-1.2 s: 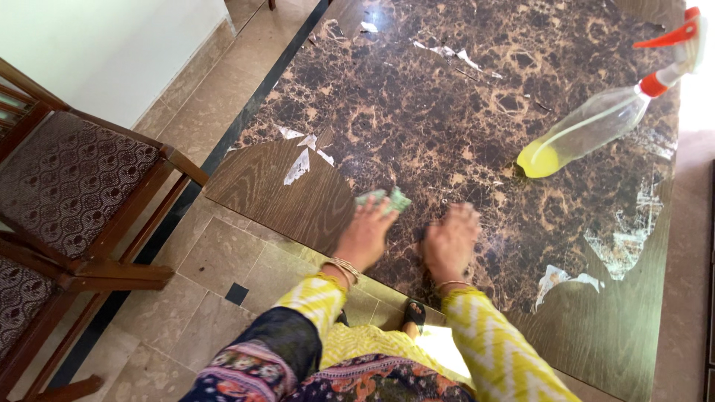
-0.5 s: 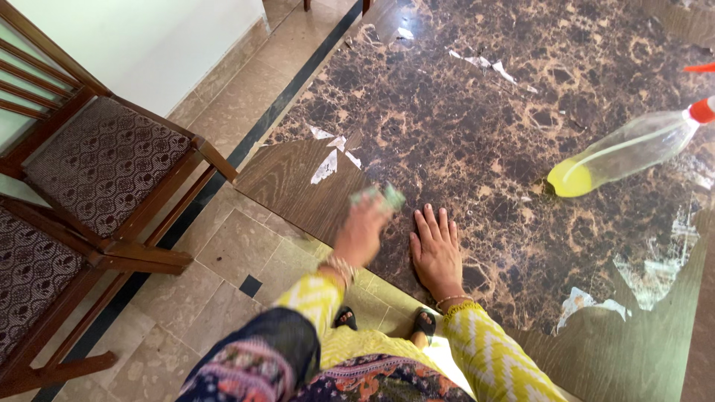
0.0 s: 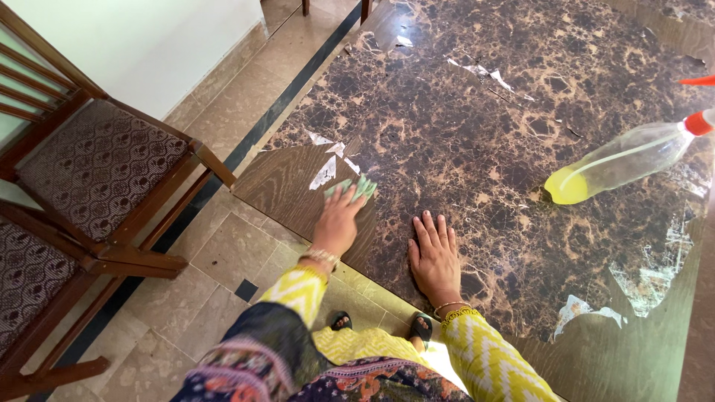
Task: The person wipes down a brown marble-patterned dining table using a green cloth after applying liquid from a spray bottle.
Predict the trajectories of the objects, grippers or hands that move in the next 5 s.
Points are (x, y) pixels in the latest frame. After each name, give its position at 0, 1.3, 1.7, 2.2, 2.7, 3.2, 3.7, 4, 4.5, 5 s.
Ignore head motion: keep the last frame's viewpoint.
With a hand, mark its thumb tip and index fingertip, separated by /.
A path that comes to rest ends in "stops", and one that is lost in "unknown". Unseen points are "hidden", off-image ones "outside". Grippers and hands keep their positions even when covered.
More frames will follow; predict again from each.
green cloth: (350, 191) (313, 188) (367, 228) (328, 183) (338, 167) (374, 169) (370, 194) (312, 169) (316, 204) (330, 223)
left hand: (346, 211)/(366, 194) (311, 210)/(328, 191) (353, 242)/(378, 233) (324, 207)/(343, 187) (335, 187)/(353, 173) (354, 194)/(381, 180) (363, 218)/(379, 203) (308, 190)/(328, 175) (292, 225)/(326, 214) (308, 238)/(338, 231)
right hand: (411, 241)/(417, 217) (413, 239)/(419, 215) (412, 240)/(418, 216) (407, 228)/(414, 213) (400, 212)/(402, 188) (401, 209)/(405, 190) (395, 211)/(403, 193) (384, 223)/(395, 203) (371, 224)/(394, 202) (375, 228)/(398, 206)

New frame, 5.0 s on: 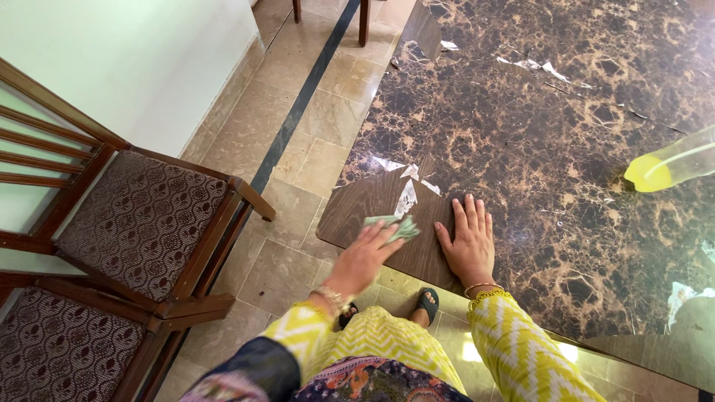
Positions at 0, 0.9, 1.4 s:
green cloth: (392, 227) (345, 196) (431, 264)
left hand: (372, 245)/(402, 233) (331, 217)/(354, 199) (410, 278)/(442, 272)
right hand: (438, 225)/(458, 199) (437, 223)/(457, 198) (454, 216)/(450, 203)

